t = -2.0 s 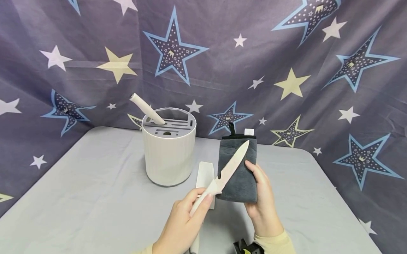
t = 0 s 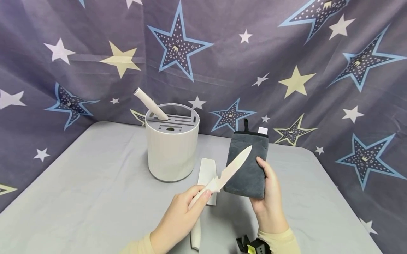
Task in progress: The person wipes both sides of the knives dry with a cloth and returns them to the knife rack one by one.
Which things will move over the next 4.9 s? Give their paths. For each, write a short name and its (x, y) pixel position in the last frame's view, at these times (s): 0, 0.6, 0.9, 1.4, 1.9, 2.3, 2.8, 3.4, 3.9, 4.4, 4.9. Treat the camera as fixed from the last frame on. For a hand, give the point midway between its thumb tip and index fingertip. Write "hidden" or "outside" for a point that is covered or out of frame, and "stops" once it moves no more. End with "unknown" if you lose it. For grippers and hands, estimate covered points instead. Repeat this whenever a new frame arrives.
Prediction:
dark gray folded cloth: (247, 166) (265, 162) (274, 161) (267, 162) (256, 163) (250, 165) (243, 167) (236, 169) (232, 171) (230, 174) (229, 176)
left hand: (206, 192) (210, 197) (211, 200) (209, 198) (207, 195) (206, 194) (204, 193) (202, 190) stops
right hand: (250, 153) (267, 152) (275, 153) (268, 153) (258, 153) (251, 154) (244, 155) (237, 158) (232, 160) (229, 163) (228, 164)

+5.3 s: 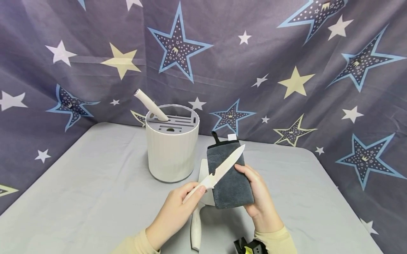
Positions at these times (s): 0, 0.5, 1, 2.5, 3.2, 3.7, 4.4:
small white knife: (216, 177) (216, 178) (216, 178) (218, 179) (218, 179) (215, 176) (207, 174)
dark gray folded cloth: (230, 176) (230, 175) (234, 173) (245, 168) (252, 165) (259, 163) (254, 165)
left hand: (201, 189) (201, 190) (201, 190) (202, 190) (203, 190) (201, 189) (192, 183)
right hand: (229, 164) (230, 163) (234, 161) (245, 155) (253, 153) (263, 151) (256, 153)

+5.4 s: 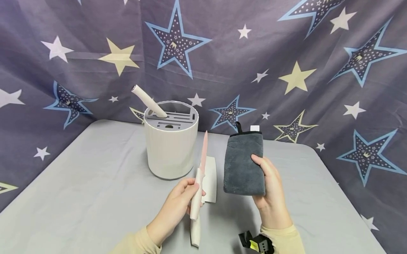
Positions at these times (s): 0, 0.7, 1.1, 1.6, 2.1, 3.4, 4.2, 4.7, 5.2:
small white knife: (201, 174) (203, 175) (203, 174) (204, 170) (208, 171) stops
dark gray folded cloth: (245, 164) (241, 167) (237, 168) (234, 167) (228, 168) (224, 176) (224, 180) (225, 177) (225, 176)
left hand: (195, 183) (199, 184) (198, 184) (198, 179) (203, 178) (206, 174) stops
right hand: (246, 151) (242, 155) (238, 157) (234, 156) (226, 157) (219, 166) (219, 167) (221, 163) (220, 163)

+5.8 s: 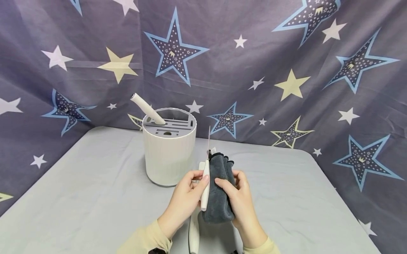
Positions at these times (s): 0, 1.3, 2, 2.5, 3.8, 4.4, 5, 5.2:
small white knife: (207, 168) (216, 176) (214, 170) (211, 170) (209, 168) (214, 170) stops
dark gray folded cloth: (219, 188) (230, 180) (232, 176) (231, 177) (230, 177) (226, 180) (226, 182) (225, 184)
left hand: (203, 174) (214, 187) (208, 179) (203, 175) (205, 172) (209, 174) stops
right hand: (215, 175) (226, 166) (231, 164) (232, 163) (233, 162) (226, 164) (223, 167) (220, 169)

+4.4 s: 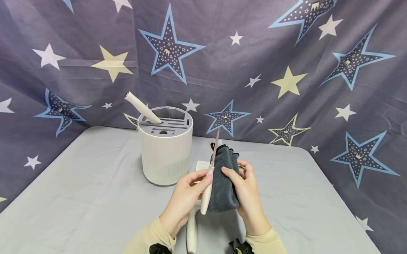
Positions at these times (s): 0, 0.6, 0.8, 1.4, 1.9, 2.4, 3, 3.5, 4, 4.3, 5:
dark gray folded cloth: (223, 179) (223, 181) (221, 183) (215, 201) (216, 201) (221, 192) (224, 182) (225, 181) (223, 185) (222, 189) (223, 192)
right hand: (223, 163) (220, 166) (217, 168) (214, 185) (215, 182) (218, 175) (221, 168) (221, 164) (219, 170) (216, 173) (218, 174)

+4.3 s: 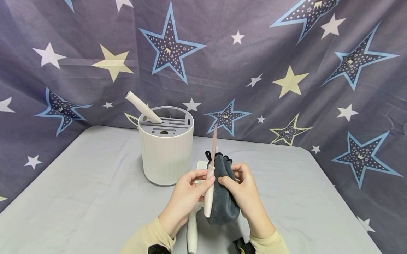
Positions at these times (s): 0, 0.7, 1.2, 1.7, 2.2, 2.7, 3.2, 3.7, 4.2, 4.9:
small white knife: (211, 170) (212, 170) (213, 175) (208, 168) (197, 143) (182, 121) (162, 110) (147, 101) (152, 102) (169, 111)
left hand: (208, 174) (209, 175) (210, 181) (200, 174) (183, 150) (160, 118) (147, 106) (135, 93) (139, 93) (169, 111)
right hand: (218, 173) (219, 174) (225, 168) (228, 165) stops

